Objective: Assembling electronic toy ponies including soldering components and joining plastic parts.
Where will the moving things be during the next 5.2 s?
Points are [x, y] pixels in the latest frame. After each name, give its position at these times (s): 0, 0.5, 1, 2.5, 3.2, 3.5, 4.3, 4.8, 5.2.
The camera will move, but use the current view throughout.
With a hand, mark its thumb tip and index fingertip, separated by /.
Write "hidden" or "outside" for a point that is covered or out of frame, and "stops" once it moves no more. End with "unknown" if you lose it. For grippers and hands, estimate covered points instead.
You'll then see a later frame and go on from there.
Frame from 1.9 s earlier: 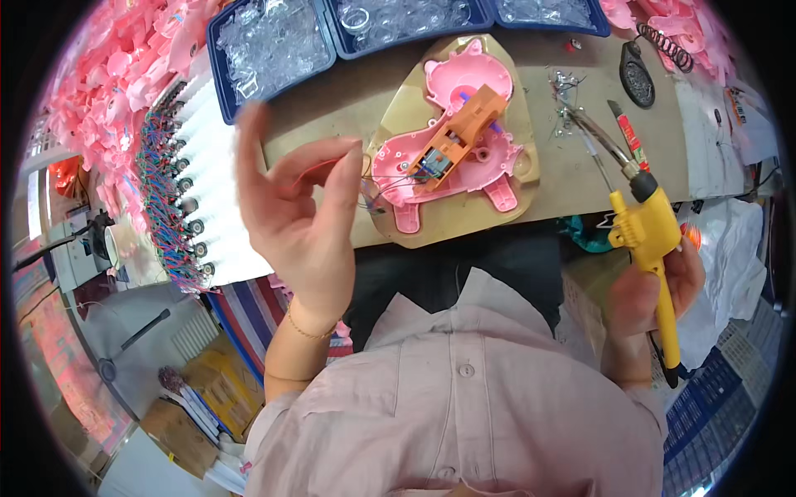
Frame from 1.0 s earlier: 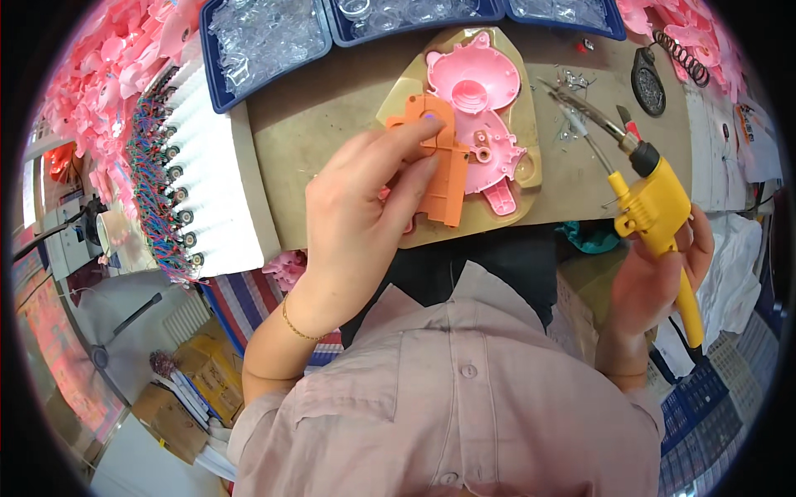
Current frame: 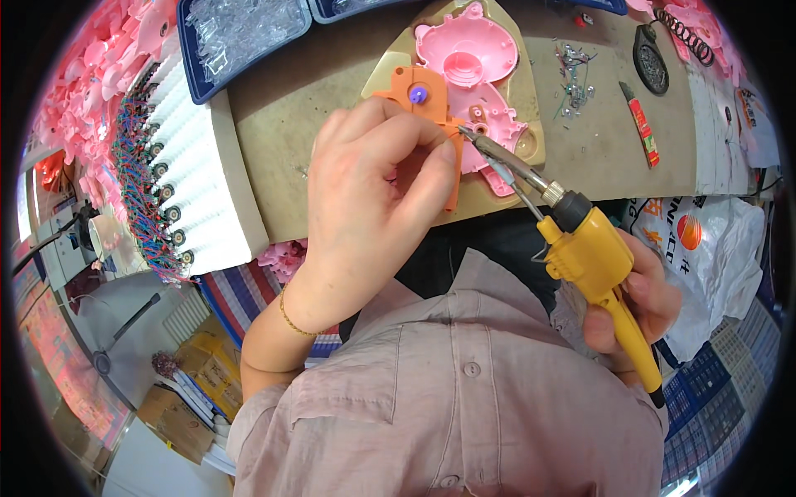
yellow soldering gun: [590, 253] [581, 265] [643, 249] [724, 97] stops
orange plastic gearbox: [425, 118] [425, 109] [443, 99] [486, 29] [443, 193] [475, 169] stops
left hand: [439, 156]/[432, 159] [442, 158]/[433, 163] [461, 148]/[446, 149] [302, 54]/[308, 43] [375, 183]/[345, 140] [376, 196]/[366, 160] [354, 202]/[352, 156] [361, 207]/[356, 159] [346, 198]/[345, 190]
right hand: [591, 323]/[618, 234] [606, 308]/[584, 233] [603, 309]/[668, 268] outside [408, 164]/[393, 149] [412, 159]/[406, 145] [360, 121]/[342, 89] [411, 142]/[400, 120] [338, 121]/[326, 102]

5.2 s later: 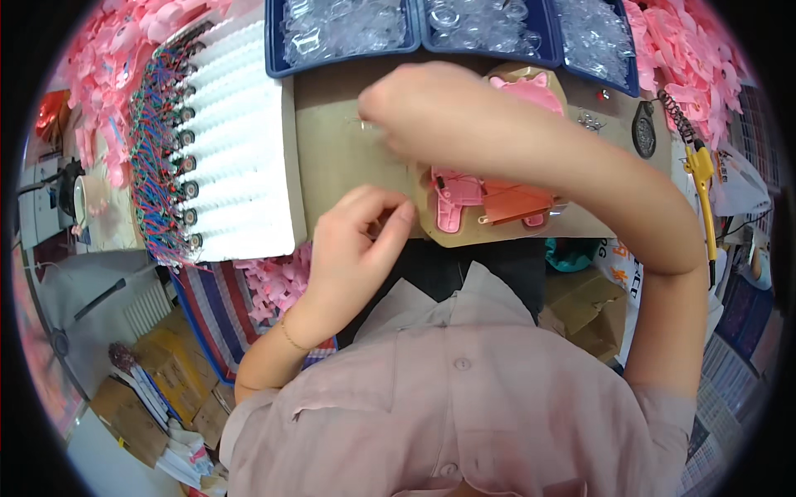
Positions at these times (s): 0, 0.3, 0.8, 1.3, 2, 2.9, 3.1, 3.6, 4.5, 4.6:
orange plastic gearbox: [516, 201] [516, 201] [489, 233] [490, 228] [490, 228] [490, 228] [490, 228] [491, 182] [490, 178] [502, 170]
left hand: [406, 209]/[402, 202] [492, 141]/[488, 128] [494, 128]/[487, 124] [453, 101]/[454, 100] [476, 130]/[478, 113] [487, 135]/[487, 118] [475, 133]/[475, 118] [447, 116]/[446, 92] [429, 227]/[447, 191] [453, 207]/[474, 165]
right hand: [408, 139]/[396, 119] [519, 124]/[506, 94] [525, 265]/[533, 253] [552, 172]/[553, 170] [492, 169]/[495, 159] [498, 167]/[494, 156] [508, 206]/[511, 171] [519, 210]/[503, 149] [517, 214]/[501, 145] [539, 201]/[542, 141]

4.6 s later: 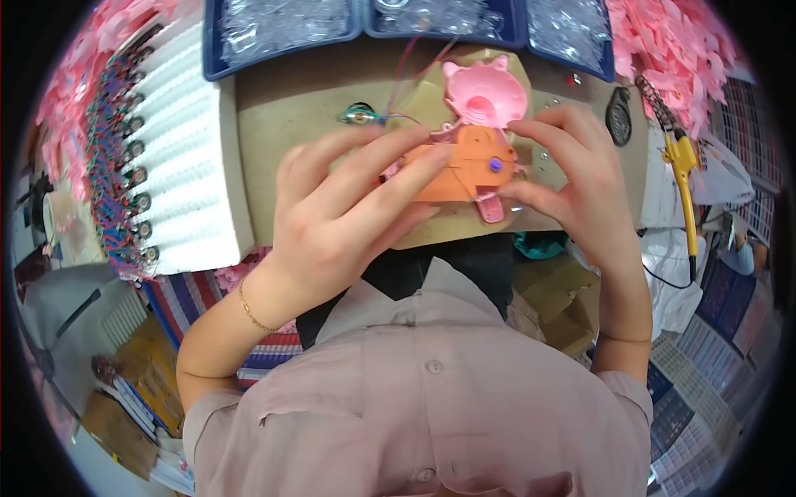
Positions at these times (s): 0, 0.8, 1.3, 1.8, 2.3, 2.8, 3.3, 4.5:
small round speaker with LED wires: [361, 116] [410, 90] [436, 78] [484, 111] [476, 110] [491, 113] stops
left hand: [406, 206]/[427, 160] [411, 136]/[399, 116] [428, 168]/[438, 143] [428, 144]/[420, 136] [423, 136]/[421, 133] [424, 202]/[443, 175] [456, 192]/[472, 169] [438, 227]/[473, 192]
right hand: [504, 197]/[508, 130] [408, 80]/[385, 72] [435, 83]/[434, 61] [492, 112]/[492, 96] [488, 113]/[488, 97] [494, 201]/[499, 168] [553, 197]/[545, 188] [521, 172]/[520, 158]

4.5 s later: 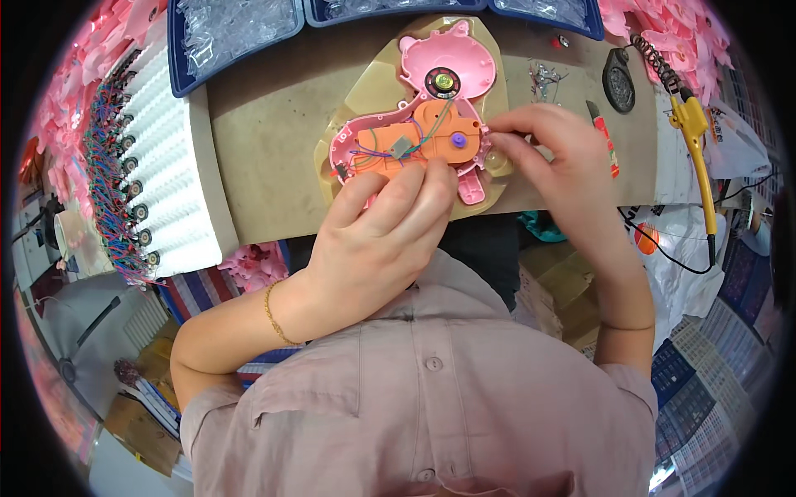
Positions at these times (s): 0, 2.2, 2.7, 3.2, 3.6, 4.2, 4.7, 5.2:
pink pony shell half with legs: hidden hidden [198, 129] [257, 120] [330, 114] [354, 121] [368, 118] [490, 127]
right hand: [498, 146]/[496, 131] outside [494, 180]/[511, 152] [449, 227]/[420, 231] [444, 195]/[431, 188] [398, 165]/[397, 146] [409, 165]/[414, 155] [461, 160]/[396, 103]

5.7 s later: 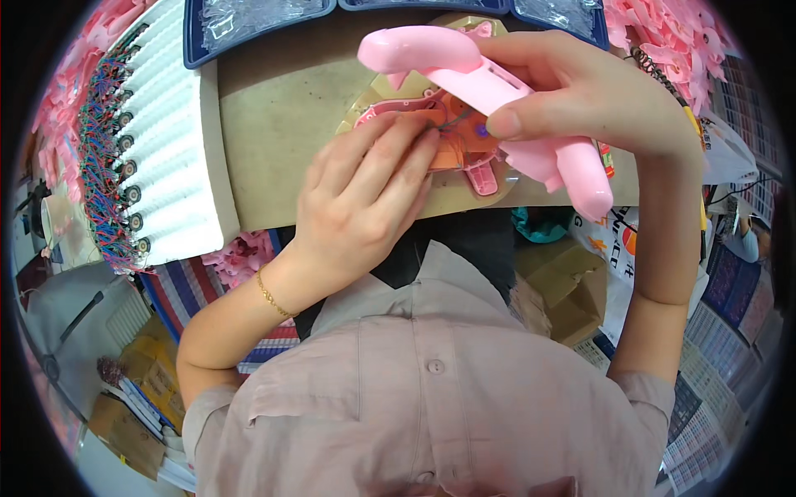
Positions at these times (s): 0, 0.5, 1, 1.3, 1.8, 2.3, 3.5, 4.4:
pink pony shell half with legs: [498, 97] [455, 101] [443, 125] [445, 126] [444, 126] [469, 111] [467, 112] [501, 114]
left hand: [411, 172]/[430, 136] [410, 197]/[428, 173] [353, 195]/[353, 161] [357, 195]/[362, 153] [358, 194]/[359, 152] [444, 180]/[488, 63] [445, 189]/[464, 112] [462, 150]/[481, 91]
right hand: [497, 128]/[454, 83] [468, 144]/[423, 84] [484, 169]/[412, 94] [481, 174]/[413, 95] [478, 172]/[409, 98] [548, 158]/[555, 124] [434, 19]/[446, 24] unknown

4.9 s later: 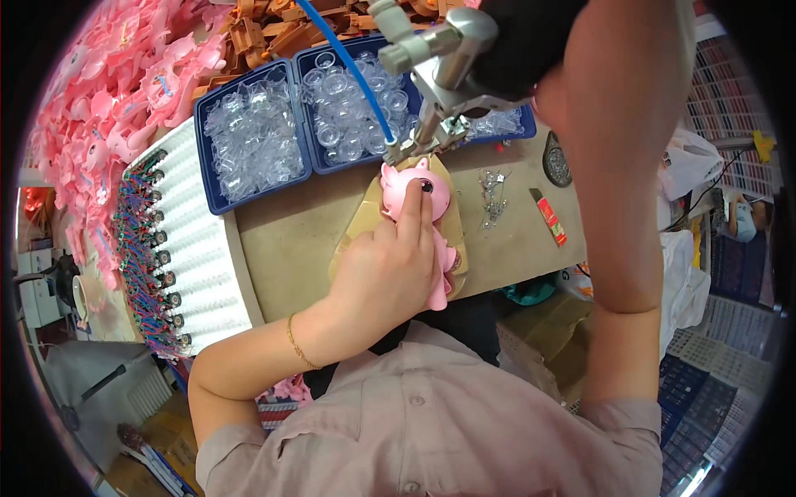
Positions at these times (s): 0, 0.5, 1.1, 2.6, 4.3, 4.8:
auto-feed screwdriver with blue tube: hidden [513, 176] [578, 344] [674, 133] hidden [393, 385]
left hand: [425, 251]/[419, 201] [442, 280]/[446, 227] [426, 268]/[443, 229] [320, 113]/[311, 101] [397, 361]/[388, 363] [400, 362]/[390, 369]

